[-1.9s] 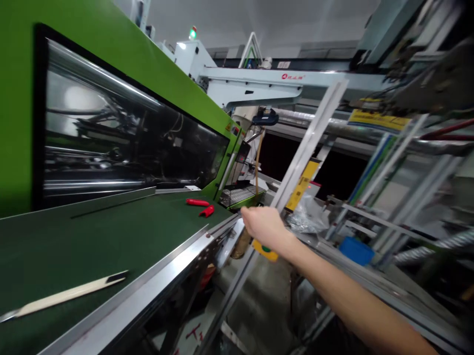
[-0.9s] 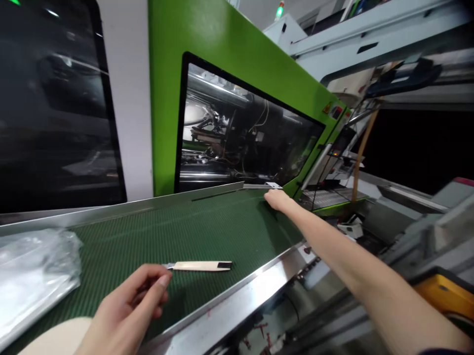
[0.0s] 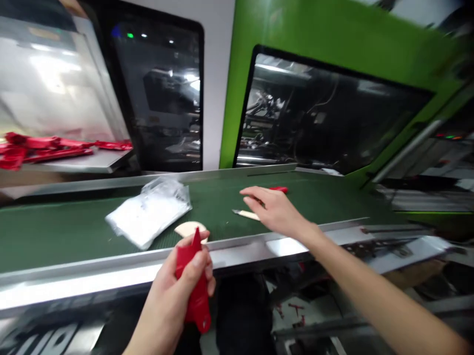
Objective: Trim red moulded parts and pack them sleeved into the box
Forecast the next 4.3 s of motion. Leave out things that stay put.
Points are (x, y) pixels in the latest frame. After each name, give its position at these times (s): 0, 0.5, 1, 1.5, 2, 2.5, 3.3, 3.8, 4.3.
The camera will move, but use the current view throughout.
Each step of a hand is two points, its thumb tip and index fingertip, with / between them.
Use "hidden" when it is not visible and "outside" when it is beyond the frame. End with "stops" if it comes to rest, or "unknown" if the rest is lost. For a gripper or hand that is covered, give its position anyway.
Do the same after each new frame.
red moulded plastic handle part: (194, 282) outside outside (209, 333) (210, 330) outside outside outside outside
cream utility knife: (249, 214) (267, 220) outside outside outside outside (226, 322) (227, 324) (227, 328)
left hand: (206, 250)/(207, 237) (161, 305)/(185, 305) (166, 311)/(182, 311) (173, 332)/(185, 307) (181, 333)/(183, 310) (186, 335)/(189, 305) outside/(207, 332) outside/(206, 339) outside/(206, 341)
right hand: (248, 203)/(243, 199) (258, 229)/(250, 215) outside (246, 346)/(238, 335) (245, 354)/(239, 328) outside (240, 342)/(215, 323) (243, 342)/(219, 329) (242, 351)/(217, 333)

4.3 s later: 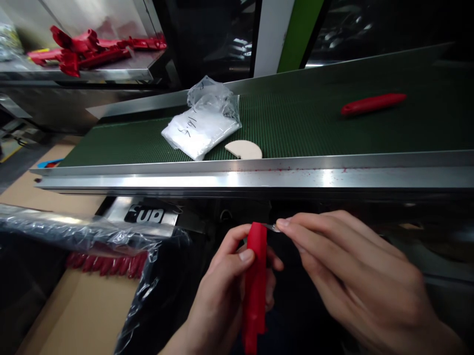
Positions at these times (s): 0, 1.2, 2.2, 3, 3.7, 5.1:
red moulded plastic handle part: (256, 284) (238, 248) (243, 261) (243, 266) (243, 272) (246, 296)
cream utility knife: (285, 230) (278, 285) (309, 233) (308, 234) (298, 232) (318, 235)
left hand: (251, 249)/(263, 234) (231, 221)/(239, 206) (276, 262)/(256, 233) (270, 261)/(260, 238) (262, 264)/(271, 240) (245, 253)/(271, 258)
right hand: (306, 250)/(281, 229) (311, 290)/(274, 280) (306, 246)/(276, 223) (309, 246)/(285, 229) (303, 249)/(278, 233) (311, 258)/(275, 247)

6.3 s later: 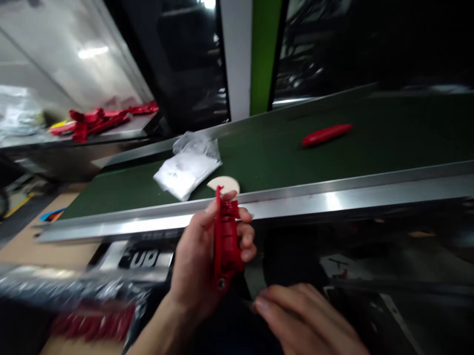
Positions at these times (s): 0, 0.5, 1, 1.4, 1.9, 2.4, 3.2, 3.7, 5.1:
red moulded plastic handle part: (227, 240) (246, 205) (259, 180) (268, 164) stops
red moulded plastic handle part: (327, 135) (327, 135) (343, 87) (240, 264) (230, 343) (235, 351) outside (229, 343) (227, 341)
cream utility knife: hidden hidden (337, 260) (326, 263) (255, 282) (257, 286) (260, 291) (260, 329) (290, 288)
left hand: (218, 202)/(238, 193) (306, 135)/(297, 118) (335, 115)/(346, 65) (248, 239)/(247, 229) (222, 294)/(235, 288) (226, 299)/(239, 293) (228, 303)/(241, 296) (223, 294)/(235, 287) (248, 320)/(239, 286)

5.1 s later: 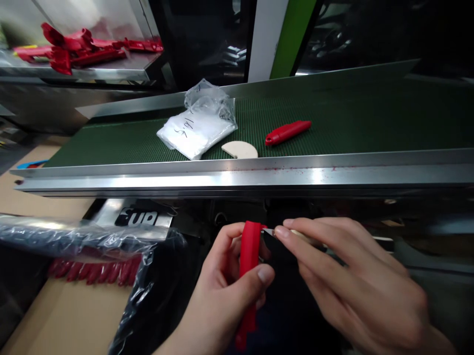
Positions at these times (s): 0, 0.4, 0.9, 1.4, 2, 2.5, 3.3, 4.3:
red moulded plastic handle part: (249, 281) (249, 279) (251, 287) (252, 290) (257, 309) (257, 318) (258, 324) (235, 250)
cream utility knife: (318, 239) (317, 237) (312, 245) (311, 246) (323, 240) (328, 240) (321, 250) (278, 299)
left hand: (276, 263)/(260, 238) (274, 270)/(265, 242) (265, 269)/(269, 244) (260, 271)/(270, 249) (255, 261)/(303, 269) (256, 264)/(300, 350) (259, 272)/(316, 291) (224, 212)/(245, 203)
right hand: (303, 252)/(278, 234) (305, 249)/(283, 233) (315, 263)/(286, 247) (307, 259)/(281, 245) (320, 260)/(297, 248) (311, 267)/(288, 257) (316, 259)/(299, 242) (272, 316)/(245, 304)

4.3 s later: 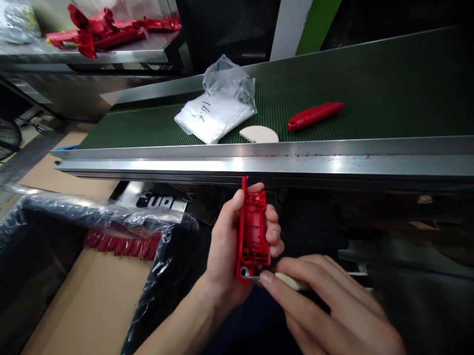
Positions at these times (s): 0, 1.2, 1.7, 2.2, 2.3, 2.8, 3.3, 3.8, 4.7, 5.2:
red moulded plastic handle part: (253, 232) hidden hidden (190, 212) (194, 199) (212, 197) (230, 210) (295, 198) (273, 226) (272, 226)
cream utility knife: (295, 282) (373, 118) (385, 118) stops
clear plastic sleeve: hidden hidden hidden hidden hidden (241, 155) (270, 206) (248, 221) (239, 203) (234, 207)
right hand: (290, 297)/(263, 282) (365, 109)/(344, 116) (215, 111)/(220, 110) (213, 91)/(220, 99) (211, 95)/(216, 104) (237, 201)/(237, 194) (278, 222)/(273, 224) (326, 219)/(323, 206) (303, 249)/(299, 242) (304, 262)/(302, 250)

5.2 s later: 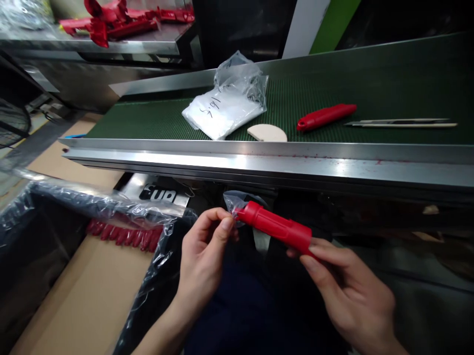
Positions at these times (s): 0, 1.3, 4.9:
red moulded plastic handle part: (276, 226) (258, 231) hidden
clear plastic sleeve: (238, 204) (240, 218) hidden
left hand: (229, 221)/(230, 220) (239, 235)/(245, 236) unknown
right hand: (306, 263)/(306, 252) (283, 259)/(275, 250) unknown

